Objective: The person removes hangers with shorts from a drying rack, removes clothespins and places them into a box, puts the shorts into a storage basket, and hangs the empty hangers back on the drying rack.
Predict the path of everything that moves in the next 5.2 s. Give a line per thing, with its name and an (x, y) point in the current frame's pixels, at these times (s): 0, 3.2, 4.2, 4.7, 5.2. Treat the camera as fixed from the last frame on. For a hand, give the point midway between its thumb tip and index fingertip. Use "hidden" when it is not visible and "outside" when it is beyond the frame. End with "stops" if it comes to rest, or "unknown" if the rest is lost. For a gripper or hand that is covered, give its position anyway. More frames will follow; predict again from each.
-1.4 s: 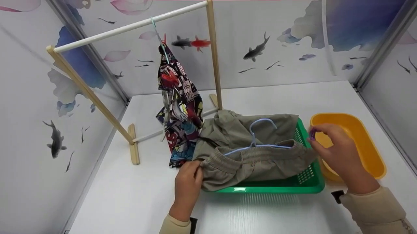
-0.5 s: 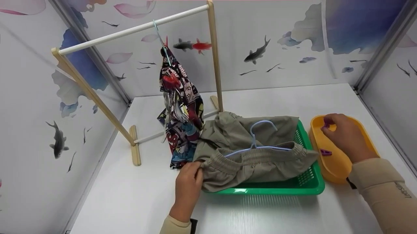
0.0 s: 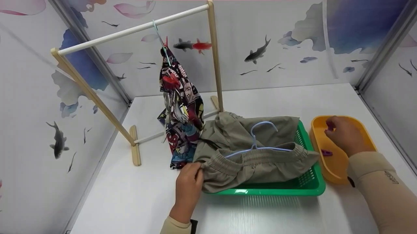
purple clothespin: (330, 125) (342, 155) stops

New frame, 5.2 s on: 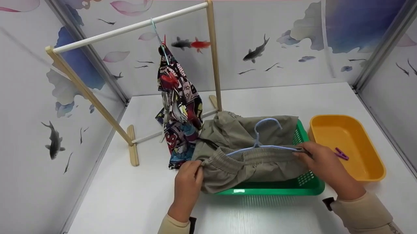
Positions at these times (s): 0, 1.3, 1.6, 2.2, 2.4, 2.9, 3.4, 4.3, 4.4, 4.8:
light blue hanger: (257, 148) (269, 136) (269, 135) (275, 132) (278, 132) (284, 131) (289, 132) (300, 129) (306, 125) (313, 117)
khaki shorts: (250, 154) (256, 150) (257, 150) (260, 149) (260, 150) (259, 150) (259, 150) (262, 150) (263, 151) (266, 149)
left hand: (205, 164) (226, 147) (233, 143) (227, 142) (223, 143) (212, 145) (206, 146) (209, 147) (211, 148) (225, 149)
right hand: (296, 154) (312, 144) (312, 142) (317, 141) (319, 142) (322, 142) (326, 143) (334, 143) (335, 143) (344, 138)

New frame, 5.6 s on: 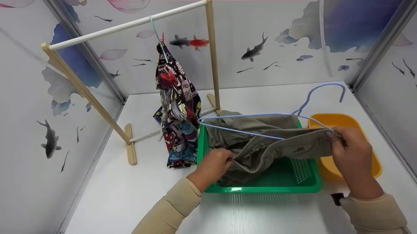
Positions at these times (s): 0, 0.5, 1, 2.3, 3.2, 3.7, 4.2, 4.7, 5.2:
light blue hanger: (287, 122) (273, 132) (271, 136) (260, 154) (255, 155) (249, 154) (234, 152) (224, 150) (215, 144)
khaki shorts: (263, 146) (256, 145) stops
left hand: (235, 162) (232, 173) (237, 165) (229, 153) (224, 156) (218, 155) (205, 154) (194, 153) (184, 151)
right hand: (332, 134) (321, 140) (319, 145) (308, 152) (305, 153) (302, 150) (303, 154) (306, 152) (296, 156)

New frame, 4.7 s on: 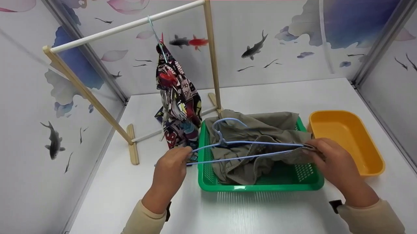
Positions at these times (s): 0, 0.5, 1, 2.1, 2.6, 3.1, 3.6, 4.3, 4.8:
light blue hanger: (224, 149) (215, 143) (218, 142) (223, 138) (223, 131) (212, 121) (207, 114) (204, 104) (204, 99)
left hand: (194, 152) (184, 150) (190, 151) (197, 151) (196, 148) (193, 145) (191, 143) (202, 139) (211, 132)
right hand: (307, 150) (296, 153) (283, 168) (288, 179) (288, 169) (301, 148) (309, 152) stops

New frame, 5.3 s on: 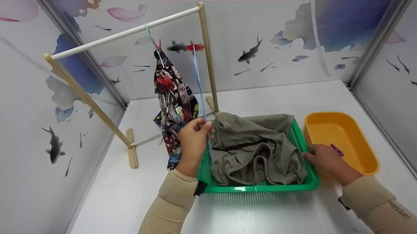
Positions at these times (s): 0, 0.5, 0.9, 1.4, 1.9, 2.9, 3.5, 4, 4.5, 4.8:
light blue hanger: (201, 94) (209, 82) (209, 71) (204, 66) (197, 59) (189, 50) (189, 48) (189, 49) (193, 50) (195, 50)
left hand: (214, 122) (222, 110) (223, 99) (223, 92) (219, 82) (210, 68) (209, 67) (208, 66) (210, 68) (212, 67)

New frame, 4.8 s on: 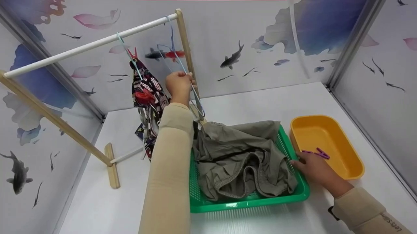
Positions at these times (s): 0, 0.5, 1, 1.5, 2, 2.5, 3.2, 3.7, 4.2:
left hand: (194, 76) (199, 74) (201, 72) (204, 71) (204, 73) (206, 78) (200, 102) (206, 130) (210, 134)
right hand: (293, 162) (293, 163) (292, 162) (292, 162) (292, 162) (292, 161) (294, 162) (294, 149) (285, 135)

